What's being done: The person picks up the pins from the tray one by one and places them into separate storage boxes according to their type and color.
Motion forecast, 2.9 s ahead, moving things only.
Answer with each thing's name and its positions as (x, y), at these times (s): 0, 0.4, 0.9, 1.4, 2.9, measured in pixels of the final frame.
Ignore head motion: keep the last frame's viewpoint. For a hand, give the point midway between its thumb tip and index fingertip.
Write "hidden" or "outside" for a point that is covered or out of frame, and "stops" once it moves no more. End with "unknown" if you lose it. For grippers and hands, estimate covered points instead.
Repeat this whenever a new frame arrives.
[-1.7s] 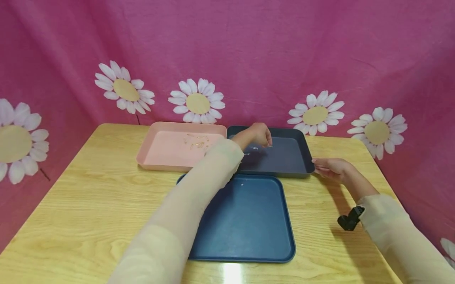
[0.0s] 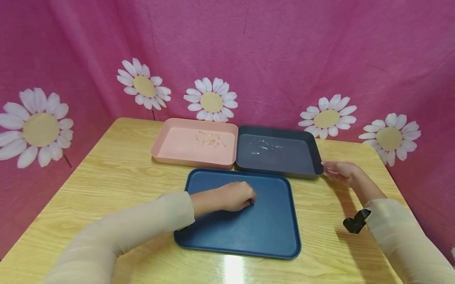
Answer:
small silver pin: hidden hidden (252, 205) (256, 199) (276, 154)
left hand: (253, 201) (251, 198) (249, 200) (254, 195) (275, 154)

